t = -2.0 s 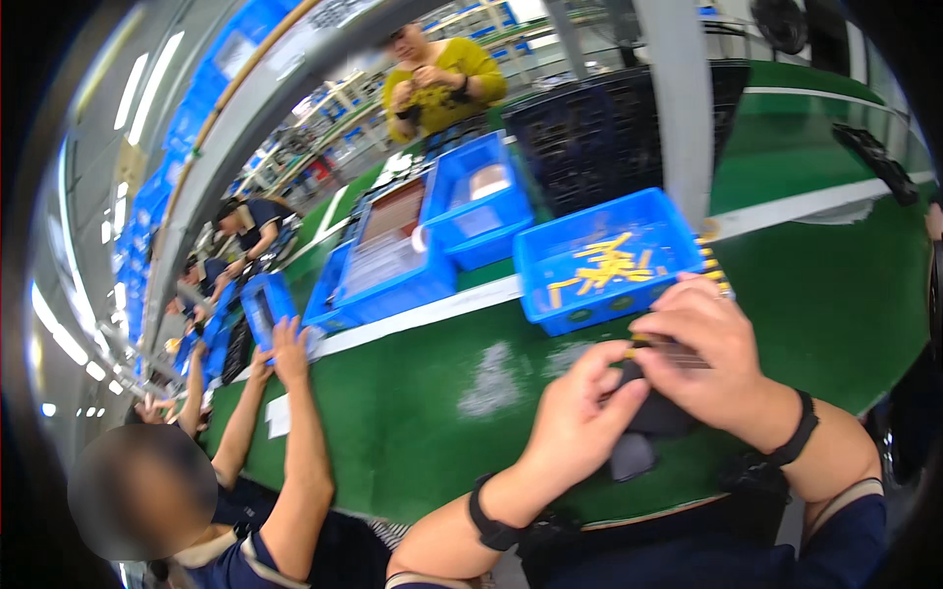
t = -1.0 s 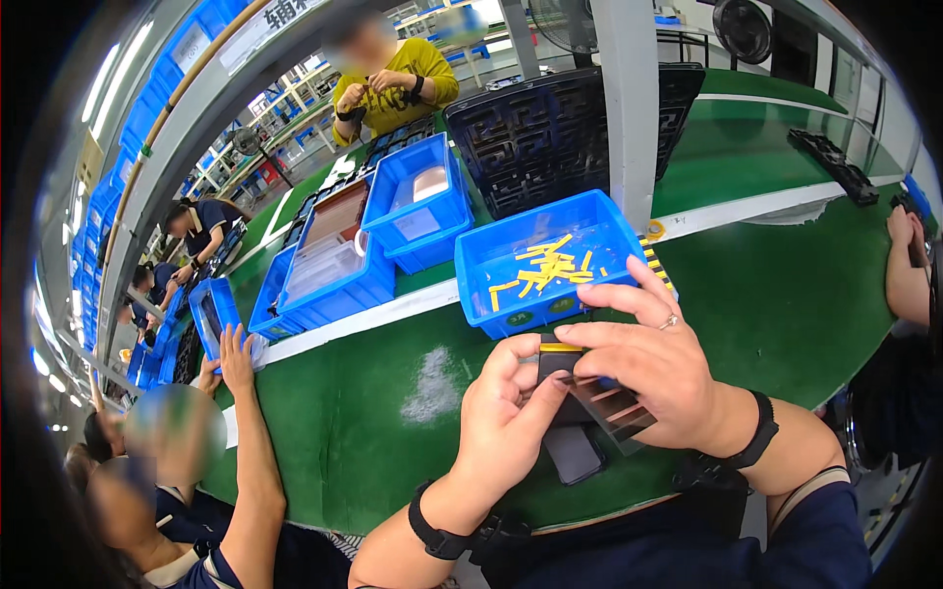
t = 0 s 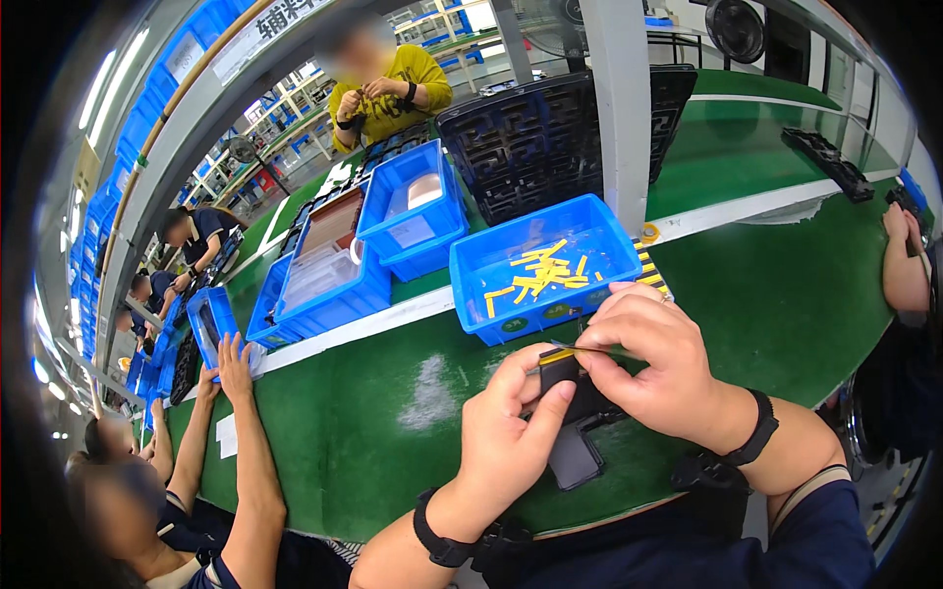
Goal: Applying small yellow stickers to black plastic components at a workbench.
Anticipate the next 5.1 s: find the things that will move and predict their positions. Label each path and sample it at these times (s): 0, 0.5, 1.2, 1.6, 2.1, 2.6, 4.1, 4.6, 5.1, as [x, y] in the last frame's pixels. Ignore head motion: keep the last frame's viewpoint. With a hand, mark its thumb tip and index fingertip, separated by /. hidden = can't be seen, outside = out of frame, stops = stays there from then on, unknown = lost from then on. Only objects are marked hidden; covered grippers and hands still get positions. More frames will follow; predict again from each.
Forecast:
yellow and black sticker sheet: [601, 353] [626, 387] [641, 277] [600, 356] [593, 383] [605, 364] [613, 273] [597, 289] [588, 290]
left hand: [568, 388]/[553, 349] [594, 385]/[569, 338] [557, 359]/[557, 344] [554, 368]/[549, 342] [563, 372]/[555, 346] [566, 374]/[555, 346] [550, 366]/[561, 358] unknown
right hand: [593, 358]/[594, 346] [601, 366]/[610, 345] [630, 278]/[626, 271] [597, 345]/[582, 327] [593, 365]/[589, 346] [584, 362]/[587, 347] [593, 329]/[591, 315] [585, 336]/[577, 329] [583, 337]/[578, 332]

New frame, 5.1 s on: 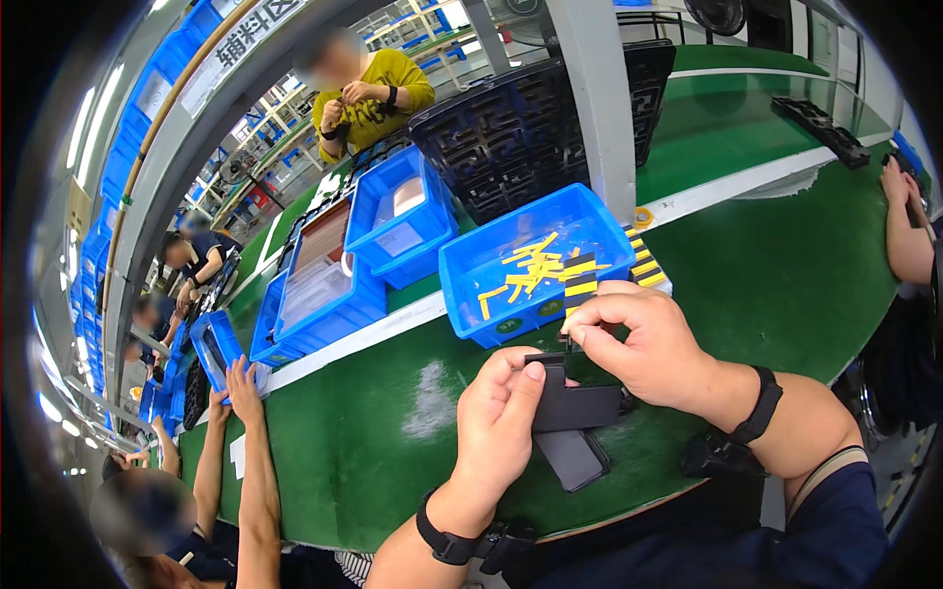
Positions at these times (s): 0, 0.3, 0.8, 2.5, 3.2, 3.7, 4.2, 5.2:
yellow and black sticker sheet: [581, 286] [598, 283] [565, 310] [591, 340] [578, 345] [570, 395] [591, 378] [601, 333]
black L-shaped component: [564, 402] [457, 396] [425, 398] stops
black L-shaped component: [573, 456] [573, 456] [573, 456] [586, 413] [584, 414] [573, 407] [570, 397] [573, 391]
left hand: [537, 363]/[547, 356] [428, 351]/[435, 351] [548, 372]/[536, 339] [569, 389]/[563, 363] [568, 389]/[565, 362] [549, 386]/[544, 358] [555, 384]/[537, 349] [556, 380]/[543, 348]
right hand: [579, 335]/[574, 330] [604, 314]/[581, 292] [571, 353]/[579, 249] [578, 354]/[576, 338] [575, 362]/[575, 339] [592, 376]/[588, 364] [585, 377]/[582, 364] [593, 348]/[589, 337]

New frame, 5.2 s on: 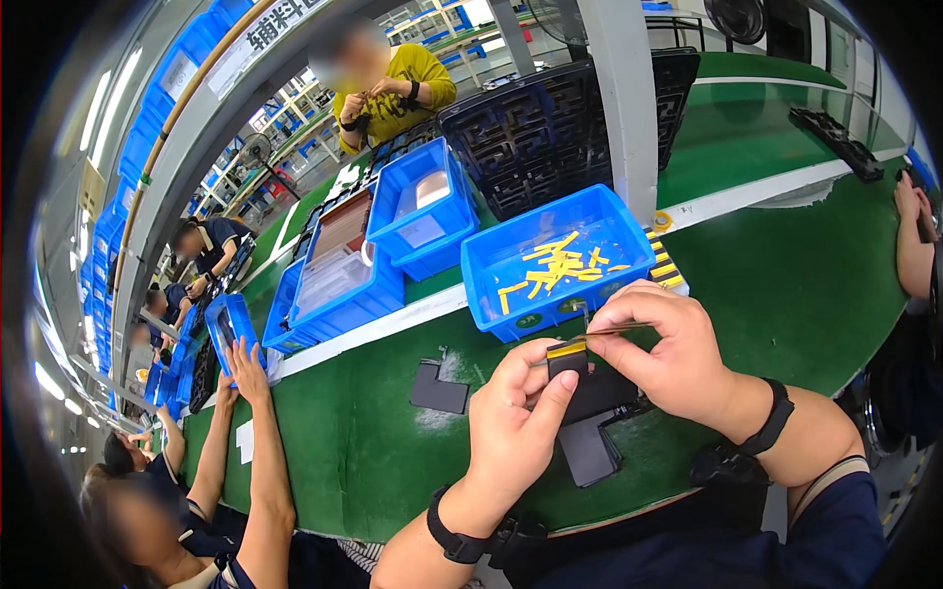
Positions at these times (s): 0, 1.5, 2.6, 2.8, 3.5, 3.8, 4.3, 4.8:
yellow and black sticker sheet: [616, 330] [621, 295] [610, 288] [600, 298] [602, 297] [596, 311] [596, 324] [594, 326]
black L-shaped component: [586, 386] [565, 402] [576, 396] [582, 395] [515, 382] [445, 387] stops
left hand: [569, 375]/[557, 344] [566, 352]/[570, 344] [568, 361]/[572, 351] [558, 363]/[562, 353] [484, 345]/[491, 342] [432, 347]/[423, 335] [544, 369]/[536, 349] [560, 404]/[553, 380]
right hand: [607, 344]/[604, 333] [629, 323]/[604, 257] [604, 327]/[595, 317] [593, 330]/[588, 325] [603, 320]/[590, 300] [594, 334]/[599, 256] [586, 341]/[572, 314] [585, 334]/[578, 323]

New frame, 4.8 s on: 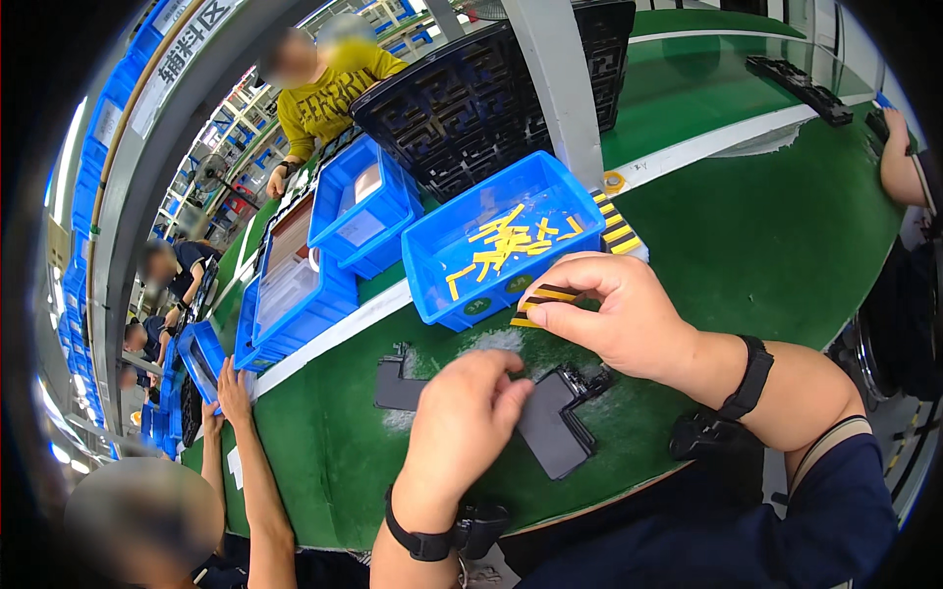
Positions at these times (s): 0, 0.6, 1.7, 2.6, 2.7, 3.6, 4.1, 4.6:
yellow and black sticker sheet: [544, 305] [546, 307] [536, 335] [551, 330] [552, 327] [540, 357] [568, 325] [562, 312]
black L-shaped component: [554, 424] [554, 424] [553, 393] [554, 393] [558, 392] [534, 378] stops
left hand: [523, 390]/[512, 365] [508, 365]/[506, 356] [534, 373]/[528, 345] [537, 371]/[531, 337] [539, 374]/[530, 339] [519, 364]/[505, 329] [522, 364]/[510, 319] [520, 363]/[515, 322]
right hand: [534, 315]/[526, 304] [535, 317]/[529, 302] [544, 327]/[535, 316] [544, 341]/[540, 324] [544, 342]/[542, 322] [551, 357]/[546, 356] [554, 333]/[553, 327] [558, 319]/[555, 308]

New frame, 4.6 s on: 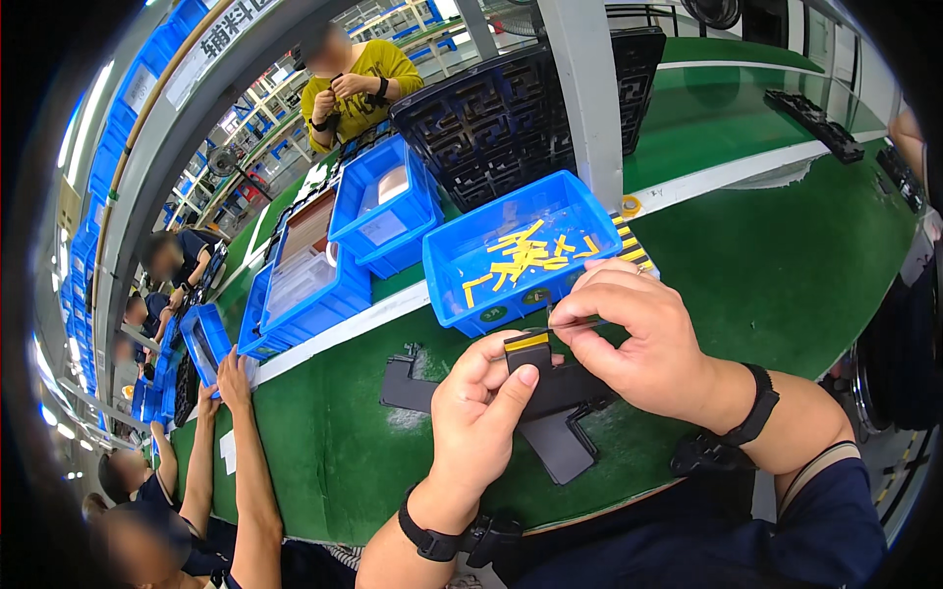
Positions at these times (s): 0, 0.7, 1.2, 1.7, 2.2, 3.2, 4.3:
yellow and black sticker sheet: [578, 324] [593, 243] [572, 264] [560, 293] [572, 293] [551, 314] [545, 354]
black L-shaped component: [550, 380] [539, 374] [555, 381] [554, 377] [450, 368] [404, 383] [404, 383]
black L-shaped component: [558, 445] [558, 445] [558, 445] [558, 445] [558, 445] [558, 445] [560, 403]
left hand: [533, 370]/[530, 331] [519, 359]/[513, 330] [534, 371]/[529, 340] [532, 368]/[526, 338] [432, 348]/[434, 327] [496, 385]/[486, 355] [542, 379]/[533, 353]
right hand: [573, 331]/[571, 320] [600, 246]/[586, 225] [575, 305]/[564, 289] [559, 314]/[549, 309] [578, 302]/[552, 261] [556, 320]/[552, 310] [553, 354]/[548, 342]

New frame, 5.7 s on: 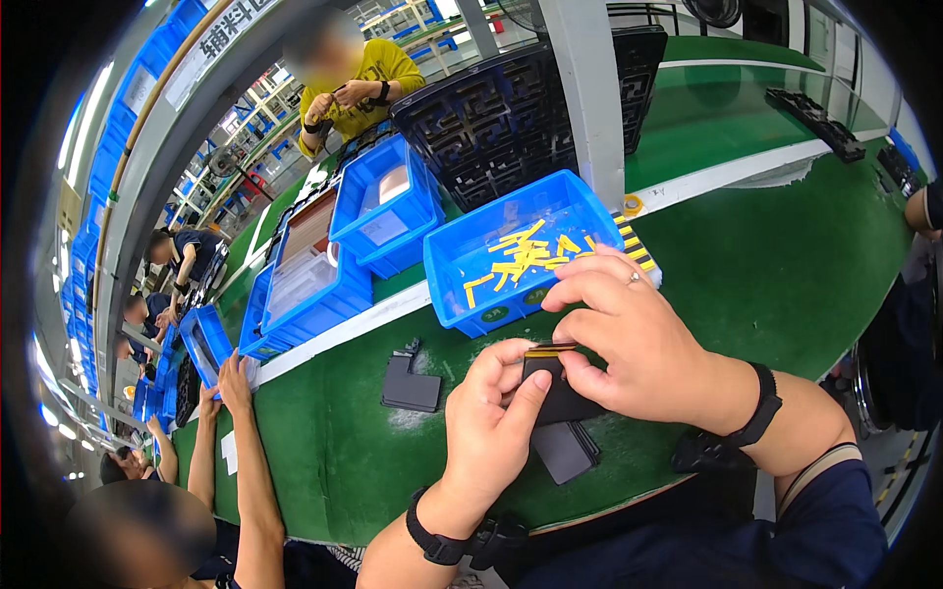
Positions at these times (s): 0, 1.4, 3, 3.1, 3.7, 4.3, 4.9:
yellow and black sticker sheet: [554, 348] [555, 332] [562, 302] [564, 302] [534, 352] [551, 335] [558, 332]
black L-shaped component: [560, 393] [556, 384] [477, 369] [448, 373] [400, 383] stops
left hand: [544, 374]/[531, 344] [537, 370]/[529, 334] [451, 348]/[450, 326] [423, 341]/[423, 321] [531, 367]/[522, 334] [494, 370]/[494, 354] [587, 460]/[563, 368]
right hand: [571, 357]/[571, 340] [569, 343]/[567, 331] [574, 314]/[555, 289] [576, 309]/[553, 277] [547, 356]/[531, 324] [557, 333]/[557, 323] [576, 329]/[568, 320]

